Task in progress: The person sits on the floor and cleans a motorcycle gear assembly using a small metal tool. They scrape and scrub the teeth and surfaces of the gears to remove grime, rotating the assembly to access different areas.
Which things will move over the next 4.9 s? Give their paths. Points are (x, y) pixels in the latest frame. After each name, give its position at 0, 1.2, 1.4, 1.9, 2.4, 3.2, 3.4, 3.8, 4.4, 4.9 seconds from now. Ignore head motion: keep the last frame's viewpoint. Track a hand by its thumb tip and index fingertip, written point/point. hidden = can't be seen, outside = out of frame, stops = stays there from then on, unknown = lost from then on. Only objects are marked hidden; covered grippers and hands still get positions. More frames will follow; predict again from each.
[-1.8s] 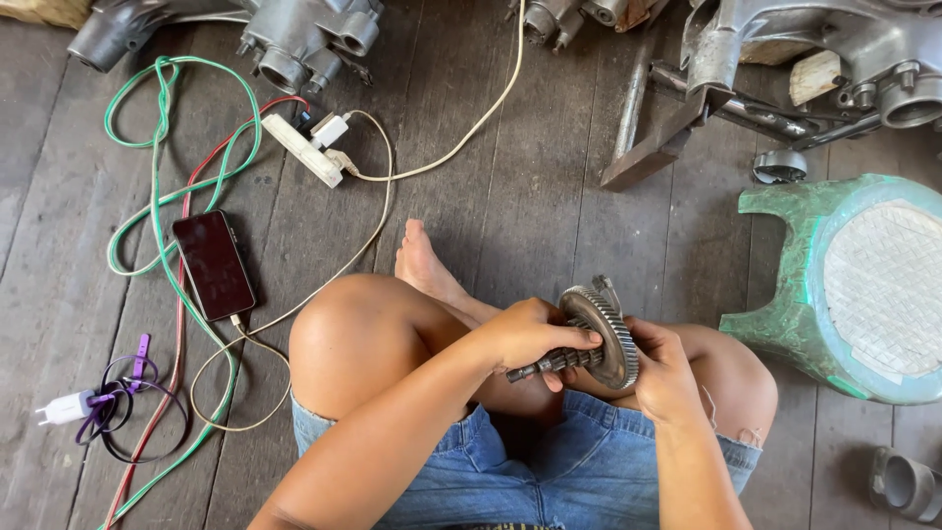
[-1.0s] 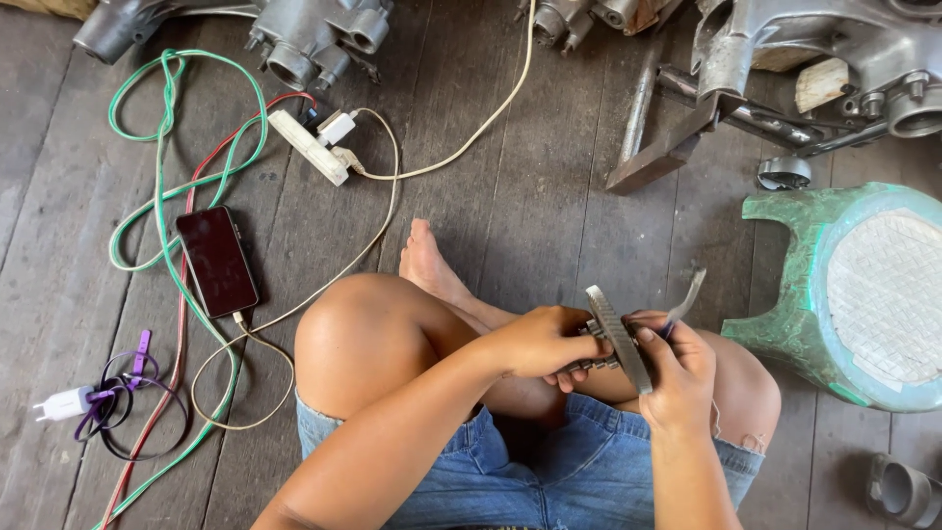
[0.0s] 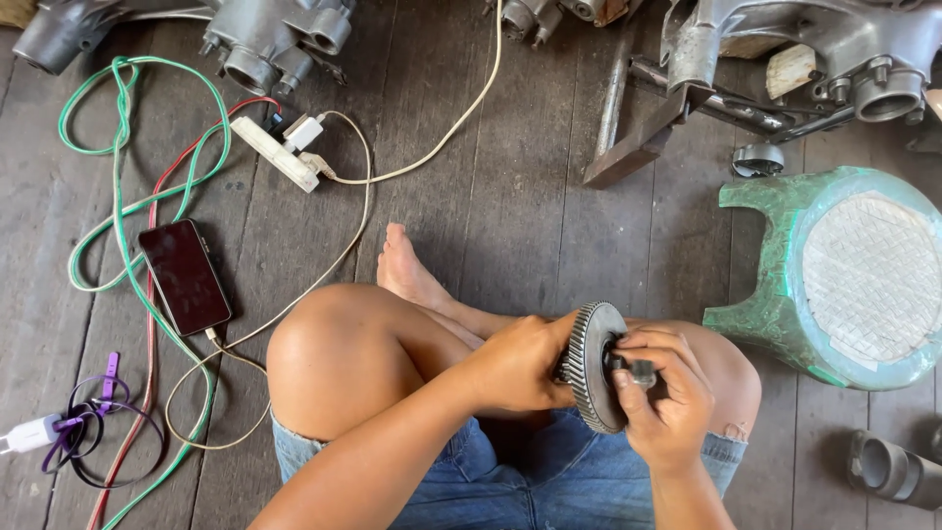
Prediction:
metal gear assembly with shaft: (596, 368) (596, 393) (587, 390) (579, 358) (578, 366) (585, 380) (584, 380) (584, 377) (551, 335) (553, 344)
small dark-handled cleaning brush: (640, 374) (642, 477) (634, 474) (722, 470) (674, 376) (612, 374) (588, 400) (663, 347) (610, 418) (654, 363)
left hand: (574, 393)/(589, 343) (579, 401)/(595, 352) (570, 402)/(584, 354) (570, 394)/(569, 355) (570, 394)/(571, 353) (575, 404)/(572, 368) (580, 406)/(576, 369) (577, 403)/(579, 360) (566, 384)/(565, 332) (565, 366)/(560, 328)
right hand: (618, 372)/(627, 362) (612, 417)/(626, 405) (608, 414)/(626, 392) (644, 440)/(689, 399) (683, 398)/(687, 374) (626, 388)/(634, 375) (616, 404)/(622, 391) (656, 374)/(668, 362) (635, 438)/(641, 425) (663, 385)/(670, 375)

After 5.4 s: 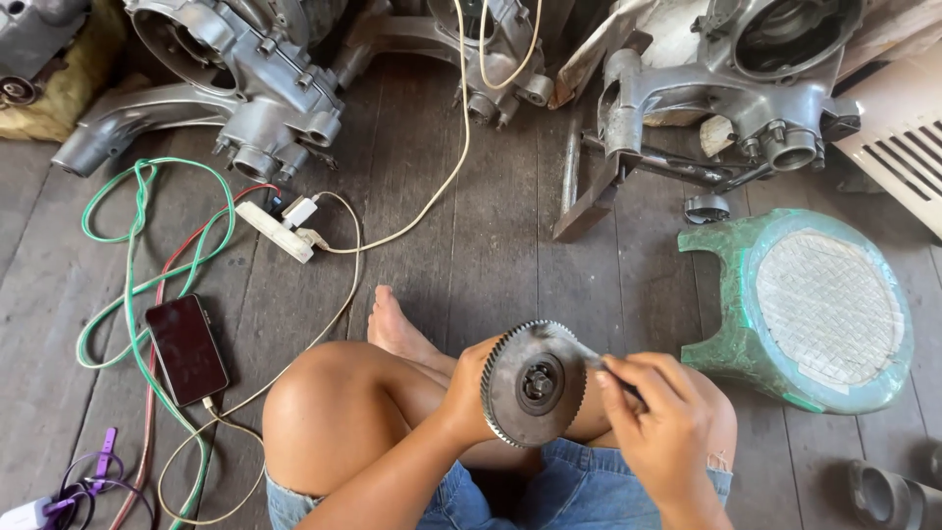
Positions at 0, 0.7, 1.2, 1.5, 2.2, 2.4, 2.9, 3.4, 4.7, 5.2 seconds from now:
metal gear assembly with shaft: (533, 383) (523, 360) (533, 376) (507, 344) (506, 344) (525, 375) (522, 372) (524, 363) (552, 396) (533, 363)
small dark-handled cleaning brush: (601, 365) (597, 350) (565, 376) (583, 414) (545, 428) (552, 401) (599, 397) (591, 384) (623, 341) (669, 389)
left hand: (546, 407)/(538, 352) (534, 379)/(524, 329) (541, 387)/(533, 355) (538, 385)/(529, 354) (519, 361)/(507, 340) (533, 384)/(522, 356) (545, 396)/(532, 351) (525, 373)/(517, 341) (552, 404)/(545, 371) (548, 387)/(537, 371)
right hand: (603, 382)/(609, 370) (603, 372)/(610, 361) (573, 388)/(578, 376) (595, 430)/(602, 422) (568, 439)/(573, 427) (555, 404)/(561, 392) (604, 410)/(611, 401) (597, 400)/(605, 396) (588, 382)/(587, 367) (633, 401)/(627, 384)

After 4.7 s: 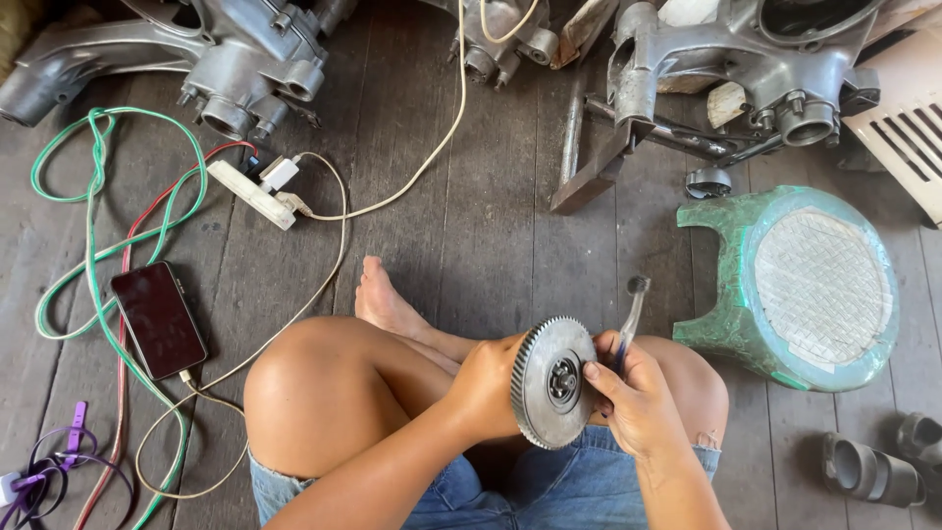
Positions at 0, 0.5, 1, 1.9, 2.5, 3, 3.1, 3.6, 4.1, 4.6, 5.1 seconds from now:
metal gear assembly with shaft: (555, 383) (536, 349) (521, 322) (537, 331) (556, 355) (554, 356) (551, 357) (541, 351) (536, 356) (545, 371) (545, 364)
small dark-handled cleaning brush: (629, 327) (677, 379) (637, 341) (612, 347) (613, 327) (615, 329) (610, 318) (638, 337) (592, 407) (592, 379) (584, 383)
left hand: (557, 394)/(551, 360) (552, 374)/(540, 357) (546, 352)/(531, 341) (555, 363)/(539, 332) (558, 373)/(543, 341) (557, 375)/(541, 344) (557, 376)/(541, 345) (543, 369)/(530, 343) (540, 375)/(527, 346) (555, 374)/(543, 345) (545, 365)/(535, 338)
right hand: (591, 368)/(589, 352) (638, 390)/(633, 373) (603, 360)/(602, 346) (583, 389)/(582, 314) (589, 429)/(570, 313) (588, 428)/(575, 315) (613, 400)/(580, 320) (630, 357)/(604, 330) (598, 413)/(601, 397) (610, 394)/(616, 381) (600, 398)/(605, 385)

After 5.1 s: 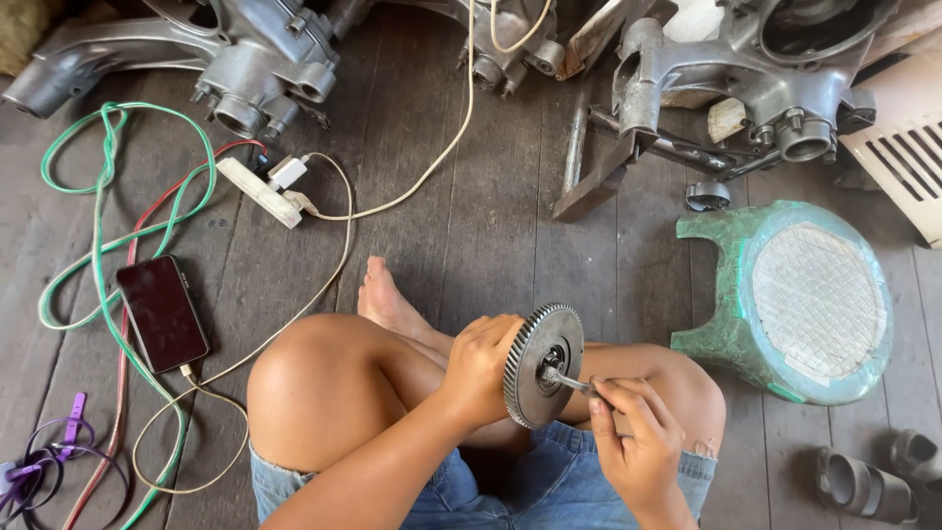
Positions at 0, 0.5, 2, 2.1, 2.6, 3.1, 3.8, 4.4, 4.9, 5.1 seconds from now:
metal gear assembly with shaft: (543, 367) (546, 372) (532, 365) (536, 367) (545, 375) (547, 376) (552, 379) (555, 386) (534, 373) (534, 366)
small dark-handled cleaning brush: (580, 387) (605, 371) (646, 385) (587, 388) (593, 408) (583, 384) (590, 413) (603, 412) (592, 363) (616, 368)
left hand: (542, 369)/(534, 341) (538, 359)/(540, 344) (527, 362)/(518, 347) (530, 366)/(520, 346) (539, 374)/(525, 349) (540, 371)/(526, 350) (547, 381)/(538, 348) (551, 394)/(544, 365) (542, 401)/(532, 363) (538, 398)/(528, 358)
right hand: (595, 403)/(600, 389) (605, 387)/(610, 376) (602, 380)/(610, 368) (564, 383)/(578, 371) (565, 389)/(567, 373) (562, 387)/(574, 389) (569, 384)/(573, 374) (576, 394)/(576, 381) (595, 378)/(602, 357) (624, 390)/(629, 373)

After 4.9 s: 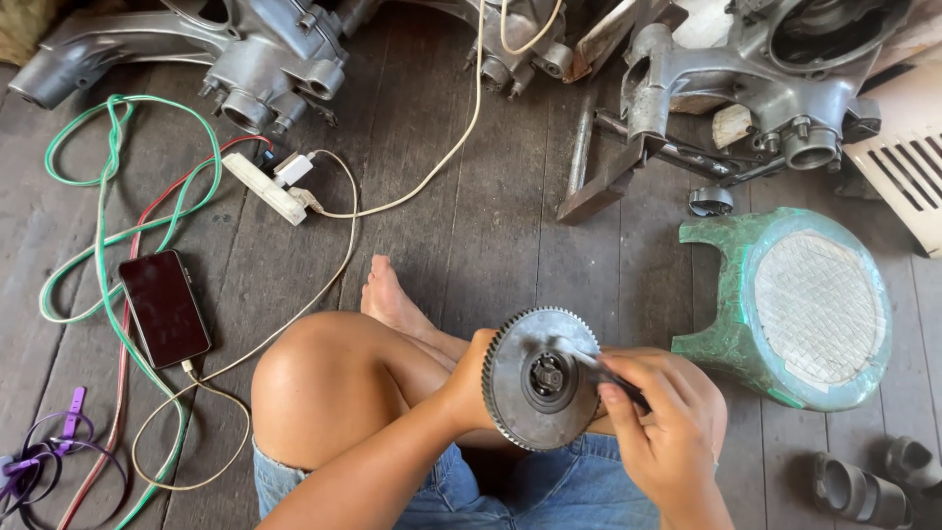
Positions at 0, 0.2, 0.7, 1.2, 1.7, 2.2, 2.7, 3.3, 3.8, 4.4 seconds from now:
small dark-handled cleaning brush: (601, 370) (624, 375) (606, 370) (589, 417) (601, 407) (598, 402) (601, 388) (591, 378) (606, 385) (684, 422)
left hand: (548, 406)/(539, 368) (545, 403)/(536, 363) (549, 405)/(543, 374) (551, 388)/(547, 352) (550, 397)/(545, 364) (554, 398)/(544, 371) (554, 391)/(542, 371) (557, 381)/(540, 360) (556, 391)/(544, 366) (555, 405)/(546, 369)
right hand: (604, 384)/(611, 363) (631, 398)/(637, 380) (605, 381)/(610, 362) (580, 402)/(574, 381) (566, 414)/(570, 383) (581, 411)/(576, 382) (566, 401)/(571, 360) (575, 383)/(583, 360) (591, 392)/(584, 360) (607, 405)/(619, 374)

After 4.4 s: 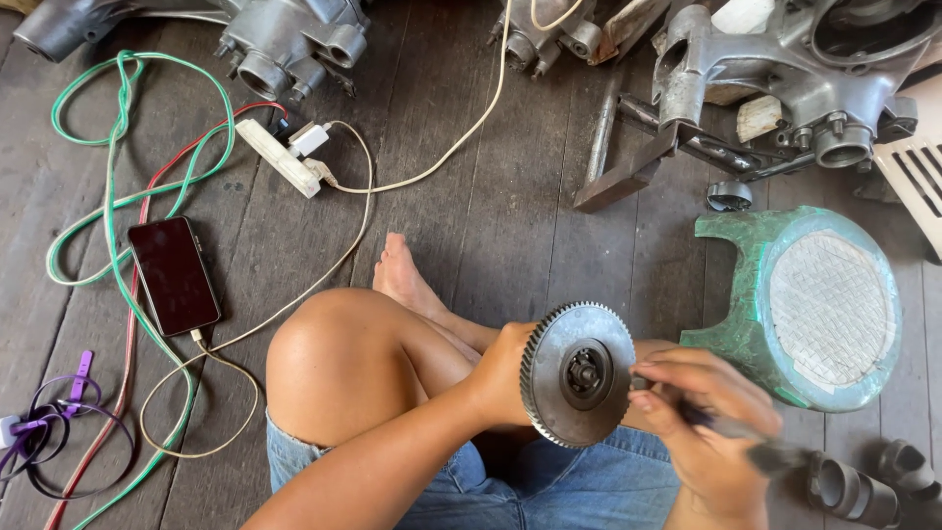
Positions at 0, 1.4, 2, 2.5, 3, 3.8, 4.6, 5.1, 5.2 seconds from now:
small dark-handled cleaning brush: (714, 421) (596, 306) (609, 299) (759, 427) (715, 416) (656, 402) (618, 375) (619, 352) (595, 358)
left hand: (573, 396)/(566, 359) (575, 410)/(564, 369) (588, 370)/(546, 378) (586, 377)/(572, 333) (576, 378)/(570, 342) (593, 387)/(570, 356) (565, 380)/(560, 349) (568, 375)/(552, 343) (568, 373)/(552, 348)
right hand: (632, 399)/(648, 368) (610, 457)/(602, 440) (607, 385)/(595, 374) (660, 407)/(680, 374) (626, 399)/(643, 372) (621, 416)/(637, 381) (608, 387)/(624, 390) (609, 393)/(618, 359) (606, 378)/(621, 366)

